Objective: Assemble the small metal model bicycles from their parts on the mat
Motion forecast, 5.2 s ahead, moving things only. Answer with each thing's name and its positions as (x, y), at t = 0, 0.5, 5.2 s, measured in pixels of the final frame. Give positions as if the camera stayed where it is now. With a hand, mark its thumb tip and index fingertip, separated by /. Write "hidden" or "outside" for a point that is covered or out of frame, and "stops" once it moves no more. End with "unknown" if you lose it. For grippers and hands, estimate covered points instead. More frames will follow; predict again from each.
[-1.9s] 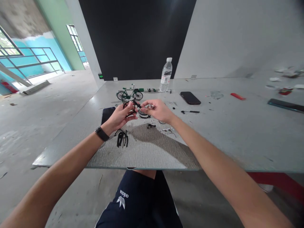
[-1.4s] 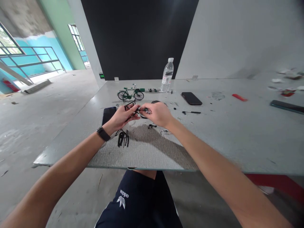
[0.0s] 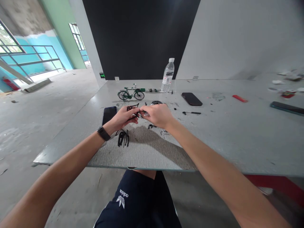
black model bicycle frame: (133, 110) (133, 109) (139, 107)

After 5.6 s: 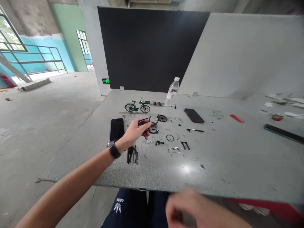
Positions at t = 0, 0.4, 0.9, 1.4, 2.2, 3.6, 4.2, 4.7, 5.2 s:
small silver chain guard: (147, 141) (150, 137) (154, 132) (158, 126) (150, 125) (150, 129) (155, 131) stops
left hand: (152, 122)/(151, 125) (143, 111)/(147, 121) (142, 110)/(147, 120) (142, 113)/(148, 122) (143, 113)/(146, 120) (151, 125)/(148, 126) (155, 130)/(152, 129) (153, 130)/(150, 127) (152, 130)/(150, 126)

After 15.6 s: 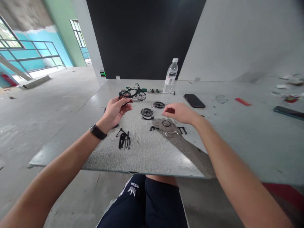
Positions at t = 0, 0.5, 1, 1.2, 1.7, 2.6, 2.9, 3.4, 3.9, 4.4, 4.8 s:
black model bicycle frame: (128, 95) (130, 97) (130, 98) (130, 98) (130, 99) (130, 99) (129, 98) (134, 104) (141, 110) stops
thin black bicycle stay piece: (119, 131) (119, 131) (119, 131) (119, 131) (127, 125) (131, 124) (131, 124) (142, 112) (153, 103) stops
left hand: (130, 100)/(130, 99) (133, 102)/(133, 102) (134, 102)/(133, 103) (135, 102)/(133, 102) (134, 102)/(134, 102) (136, 103)/(134, 103) (135, 103)/(133, 103) (139, 107)/(137, 107) (145, 114)/(146, 111) (147, 117)/(146, 116) (149, 118)/(149, 115)
right hand: (162, 113)/(166, 116) (155, 115)/(156, 117) (128, 150)/(123, 130) (127, 152)/(124, 131) (133, 137)/(131, 127) (136, 125)/(134, 126) (136, 123)/(134, 123) (148, 112)/(146, 114) (152, 107)/(152, 102) (151, 109)/(150, 105) (151, 109)/(150, 105)

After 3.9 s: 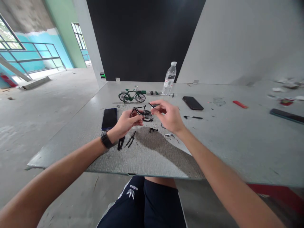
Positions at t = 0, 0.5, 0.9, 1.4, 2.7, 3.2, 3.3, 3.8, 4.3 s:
black model bicycle frame: (140, 112) (140, 113) (141, 113) (142, 115) (141, 118) (140, 121) (140, 121) (139, 125) (139, 125)
thin black bicycle stay piece: (152, 105) (151, 107) (151, 107) (151, 107) (147, 113) (144, 116) (143, 116) (141, 117) (141, 118)
left hand: (144, 116)/(144, 113) (146, 119)/(145, 118) (148, 120)/(147, 117) (140, 107)/(146, 115) (147, 116)/(147, 121) (149, 121)/(149, 123) (149, 121)/(149, 122) (149, 124)/(149, 123) (150, 124)/(149, 124)
right hand: (151, 109)/(150, 104) (150, 110)/(149, 107) (150, 111)/(148, 107) (150, 111)/(148, 107) (147, 114)/(145, 112) (145, 116)/(143, 115) stops

